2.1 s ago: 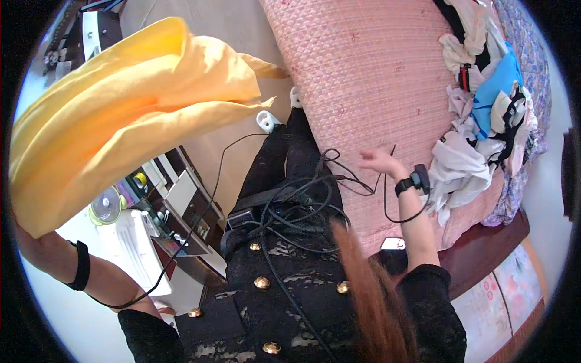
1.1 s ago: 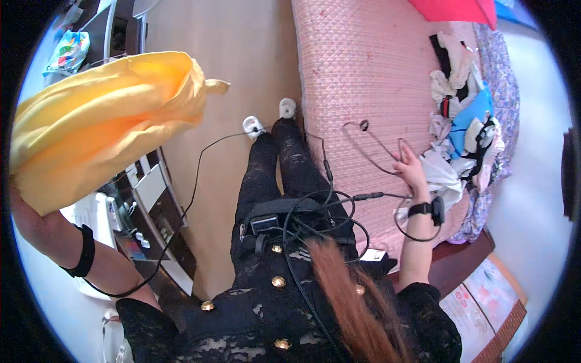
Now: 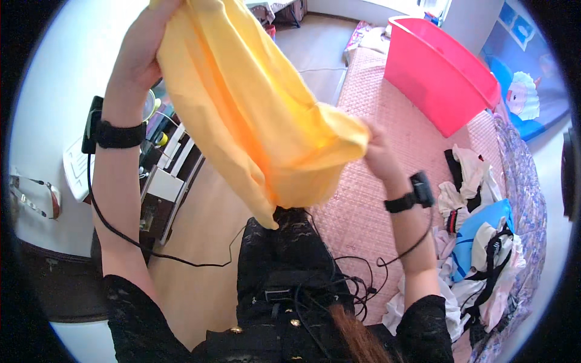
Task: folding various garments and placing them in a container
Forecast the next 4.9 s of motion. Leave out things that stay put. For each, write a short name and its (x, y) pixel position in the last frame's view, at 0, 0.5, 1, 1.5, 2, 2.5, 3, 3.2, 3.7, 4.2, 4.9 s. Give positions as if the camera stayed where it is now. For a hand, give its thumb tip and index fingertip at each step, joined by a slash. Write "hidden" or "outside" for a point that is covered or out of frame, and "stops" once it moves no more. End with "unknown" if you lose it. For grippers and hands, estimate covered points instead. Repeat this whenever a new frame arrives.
yellow cardigan: (259, 118) (371, 98) (352, 155) (380, 154) (364, 201) (352, 206) (353, 206) (350, 205) (357, 196) (384, 148) (418, 116)
left hand: outside outside/(231, 0) outside/(334, 3) (335, 26)/(327, 26) (351, 223)/(349, 215) (319, 256)/(318, 256) (324, 158)/(325, 156) (328, 151)/(331, 147) (329, 155)/(329, 152) (308, 51)/(311, 49) outside
right hand: (347, 142)/(342, 124) (526, 72)/(513, 63) (450, 192)/(440, 168) (482, 167)/(470, 145) (405, 208)/(405, 202) (368, 222)/(365, 219) (409, 181)/(409, 178) (403, 182)/(403, 181) (413, 174)/(415, 173) (492, 158)/(490, 154) unknown

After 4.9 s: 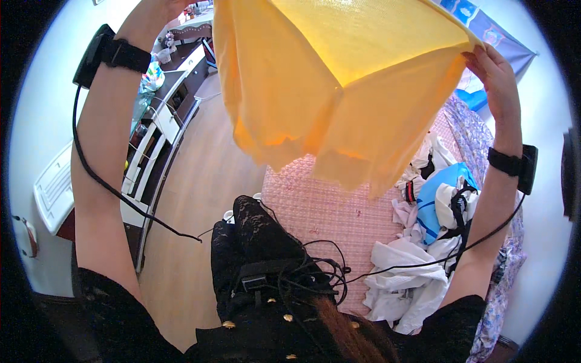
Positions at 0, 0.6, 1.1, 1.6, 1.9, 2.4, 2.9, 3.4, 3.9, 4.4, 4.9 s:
yellow cardigan: (336, 86) (352, 101) (366, 119) (361, 85) (370, 121) (332, 173) (331, 160) (332, 162) (330, 167) (327, 165) (348, 82)
left hand: outside outside outside outside (317, 103)/(326, 114) (322, 209)/(323, 220) (307, 155)/(297, 146) (297, 180)/(294, 183) (307, 181)/(303, 182) (305, 166)/(305, 169) (325, 69)/(328, 70)
right hand: (477, 45)/(465, 39) (505, 52)/(490, 35) (469, 39)/(456, 28) (451, 31)/(442, 19) (422, 122)/(410, 116) (345, 208)/(340, 212) (373, 166)/(376, 166) (361, 187)/(361, 194) (349, 190)/(357, 190) (342, 180)/(341, 177) (380, 86)/(374, 82)

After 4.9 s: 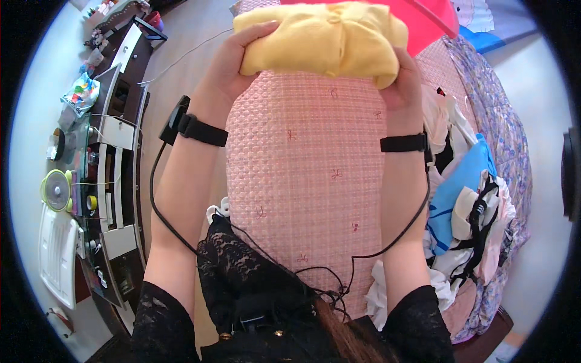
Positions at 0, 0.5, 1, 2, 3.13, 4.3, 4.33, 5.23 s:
yellow cardigan: (322, 41) (311, 90) stops
cream garment with red trim: (464, 213) (464, 213) (464, 213) (460, 264) (454, 268) (409, 259) stops
left hand: (270, 30)/(280, 27) (271, 145)/(274, 140) (216, 199)/(220, 189) (194, 265)/(199, 249) (181, 263)/(184, 246) (190, 274)/(193, 256) (190, 275)/(192, 256) (201, 272)/(205, 256)
right hand: (386, 47)/(372, 37) (349, 152)/(354, 142) (437, 219)/(450, 214) (462, 284)/(472, 286) (457, 285)/(469, 290) (459, 265)/(459, 262) (467, 267)/(467, 264) unknown

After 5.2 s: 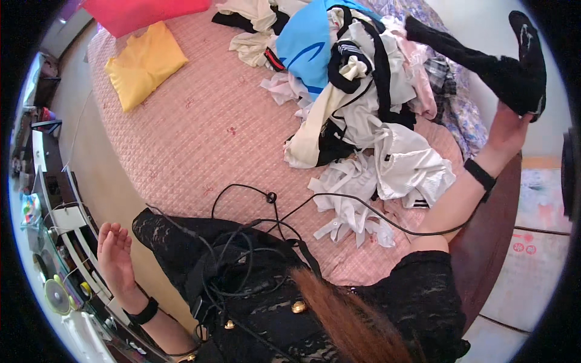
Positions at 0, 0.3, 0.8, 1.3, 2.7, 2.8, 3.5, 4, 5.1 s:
white and navy sailor top: (363, 113) (363, 113) (363, 113) (388, 102) (396, 163) (396, 163) (396, 163) (394, 151) (294, 1)
black socks with white star: (508, 77) (432, 109) (416, 172) stops
cream garment with red trim: (315, 125) (315, 125) (315, 125) (315, 125) (315, 125) (315, 125) (339, 88) (353, 100) (353, 100)
left hand: (107, 236)/(107, 222) (108, 251)/(106, 238) (109, 255)/(107, 243) (108, 253)/(106, 241) (106, 249)/(104, 236) (106, 249)/(105, 236) (107, 255)/(105, 243) (107, 254)/(104, 242) (127, 231)/(114, 199)
right hand: (531, 119)/(530, 94) (469, 103)/(461, 83) (371, 116)/(377, 111) (425, 97)/(423, 90) (404, 142)/(419, 139) (397, 147)/(417, 141) (346, 92)/(369, 78) (402, 100)/(425, 97) unknown

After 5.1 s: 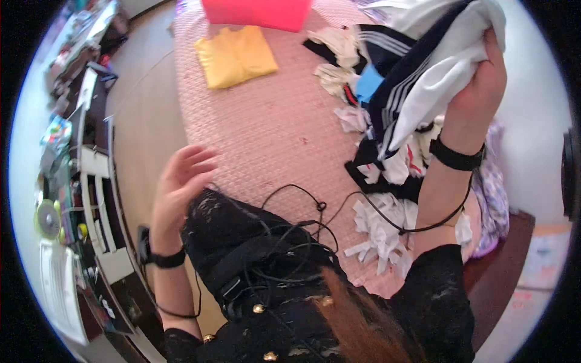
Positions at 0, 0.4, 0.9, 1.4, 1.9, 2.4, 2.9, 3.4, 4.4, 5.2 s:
white and navy sailor top: (422, 68) (237, 61) (201, 140) (228, 177) (173, 154) (219, 184) (217, 183) (220, 164) (160, 160) (219, 117)
left hand: (206, 176)/(200, 146) (215, 130)/(209, 115) (108, 209)/(102, 191) (151, 238)/(151, 225) (72, 219)/(76, 212) (147, 232)/(153, 236) (162, 240)/(163, 230) (143, 176)/(153, 169) (86, 173)/(80, 155) (105, 124)/(111, 124)
right hand: (496, 34)/(480, 9) outside (399, 61)/(393, 56) (291, 168)/(267, 151) (254, 45)/(244, 44) (272, 112)/(276, 109) (241, 168)/(237, 156) (175, 231)/(169, 224) outside (370, 21)/(365, 22)

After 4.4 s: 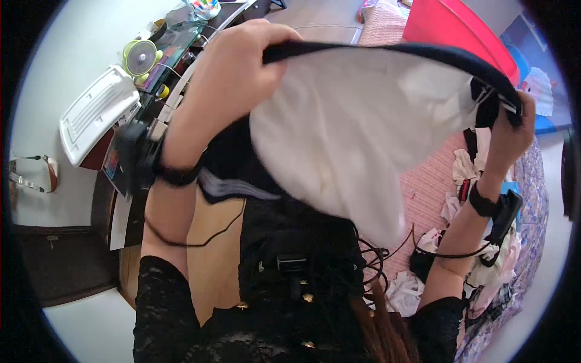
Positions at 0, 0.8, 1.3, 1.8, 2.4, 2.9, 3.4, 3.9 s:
white and navy sailor top: (350, 123) (401, 133) (372, 164) (367, 165) (364, 159) (363, 162) (362, 167) (358, 164)
left hand: (285, 64)/(292, 44) (309, 42)/(310, 47) (325, 155)/(322, 137) (317, 149)/(314, 143) (314, 183)/(315, 167) (338, 182)/(336, 178) (337, 185)/(340, 181) (311, 200)/(304, 164)
right hand: (500, 97)/(508, 88) (524, 159)/(521, 155) (414, 195)/(426, 184) (397, 190)/(414, 183) (366, 170)/(373, 157) (345, 207)/(341, 195) (370, 231)/(366, 218) (366, 205)/(365, 189)

